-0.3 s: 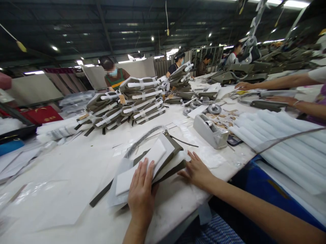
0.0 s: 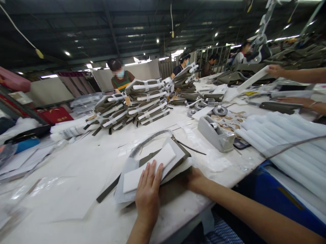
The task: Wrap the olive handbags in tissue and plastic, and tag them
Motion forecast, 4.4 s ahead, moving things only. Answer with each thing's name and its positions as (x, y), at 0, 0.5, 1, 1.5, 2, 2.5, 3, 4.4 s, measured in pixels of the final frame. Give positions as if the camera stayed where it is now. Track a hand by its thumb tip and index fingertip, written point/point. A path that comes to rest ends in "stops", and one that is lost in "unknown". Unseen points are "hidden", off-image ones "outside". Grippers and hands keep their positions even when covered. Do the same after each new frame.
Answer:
olive handbag with tissue and foam padding: (153, 167) (155, 168) (158, 168) (159, 171) (161, 170) (162, 170) (162, 170) (160, 172)
white tissue strip: (207, 206) (207, 205) (197, 183) (205, 206) (205, 206) (172, 145) (172, 146) (180, 155)
left hand: (154, 181)/(161, 165) (156, 181)/(166, 166) (161, 180)/(170, 166) (169, 178)/(176, 166) (179, 181)/(178, 167) (184, 179)/(182, 166) (183, 177)/(182, 166) (180, 181)/(183, 164)

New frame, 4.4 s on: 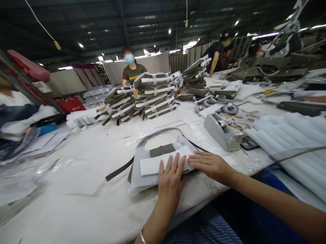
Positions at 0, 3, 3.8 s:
white tissue strip: (183, 149) (187, 155) (186, 156)
left hand: (181, 173)/(185, 157) (178, 174)/(189, 163) (172, 175)/(189, 163)
right hand: (196, 166)/(188, 166) (203, 192)/(196, 191) (203, 197)/(196, 198)

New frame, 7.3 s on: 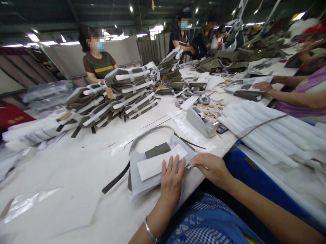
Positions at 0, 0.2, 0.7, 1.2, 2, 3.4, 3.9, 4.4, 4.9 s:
left hand: (181, 171)/(184, 160) (181, 171)/(183, 164) (178, 170)/(181, 162) (176, 171)/(180, 158) (173, 173)/(180, 158) (175, 171)/(181, 158) (179, 169)/(181, 159) stops
right hand: (195, 163)/(191, 164) (187, 154)/(185, 156) (179, 153)/(180, 154) (180, 149)/(180, 148) (204, 114)/(205, 117) (227, 136)/(227, 136) (207, 164)/(208, 160) (187, 163)/(187, 157) (183, 162)/(182, 157)

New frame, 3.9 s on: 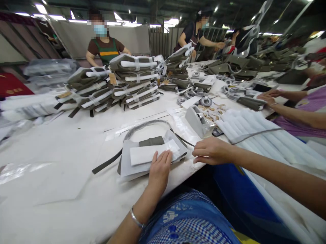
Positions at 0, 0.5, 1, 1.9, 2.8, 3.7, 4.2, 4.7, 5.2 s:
right hand: (195, 161)/(198, 157) (177, 157)/(178, 152) (174, 156)/(173, 152) (173, 150)/(173, 150) (164, 137)/(163, 134) unknown

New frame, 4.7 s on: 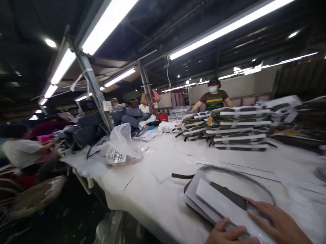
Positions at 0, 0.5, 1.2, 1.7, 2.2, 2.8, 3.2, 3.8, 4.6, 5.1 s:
olive handbag with tissue and foam padding: (222, 207) (225, 203) (220, 197) (218, 189) (216, 183) (215, 178) (219, 180) (228, 213) (235, 229) (237, 230)
white tissue strip: (257, 224) (258, 223) (249, 207) (243, 196) (235, 180) (233, 170) (240, 177) outside outside outside
white tissue strip: hidden hidden (286, 242) (291, 240) outside outside outside (214, 182) (212, 189) (210, 183)
left hand: outside (227, 233)/(240, 227) (204, 215)/(211, 196) (197, 201)/(207, 190) (197, 197)/(202, 182) (197, 195)/(200, 179) (199, 196)/(207, 183) (220, 229)/(230, 223) outside outside/(233, 239)
right hand: (252, 218)/(245, 207) (257, 218)/(250, 205) (238, 237)/(242, 233) outside/(263, 239) outside (203, 220)/(205, 198) (203, 222)/(204, 205) (217, 185)/(219, 182) (207, 179)/(212, 180) (206, 173)/(208, 169)

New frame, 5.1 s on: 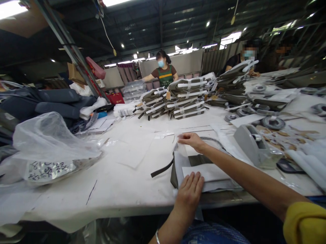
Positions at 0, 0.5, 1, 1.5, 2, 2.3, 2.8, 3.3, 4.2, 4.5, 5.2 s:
white tissue strip: (232, 178) (228, 172) (230, 169) stops
white tissue strip: (182, 148) (185, 155) (188, 174) (189, 176) (191, 177) (190, 174) (190, 174) (191, 173) (193, 178) stops
left hand: (199, 188)/(203, 178) (197, 189)/(201, 179) (194, 190)/(194, 181) (190, 187)/(193, 176) (194, 189)/(193, 176) (199, 201)/(195, 178) (190, 190)/(196, 180) stops
right hand: (178, 141)/(178, 138) (187, 153)/(185, 152) (199, 185)/(190, 183) (204, 196)/(194, 195) (199, 193)/(199, 187) (200, 188)/(196, 186) (207, 212)/(197, 206) (200, 207)/(193, 206) (205, 211)/(195, 209) (210, 217)/(200, 215) (212, 219)/(201, 217)

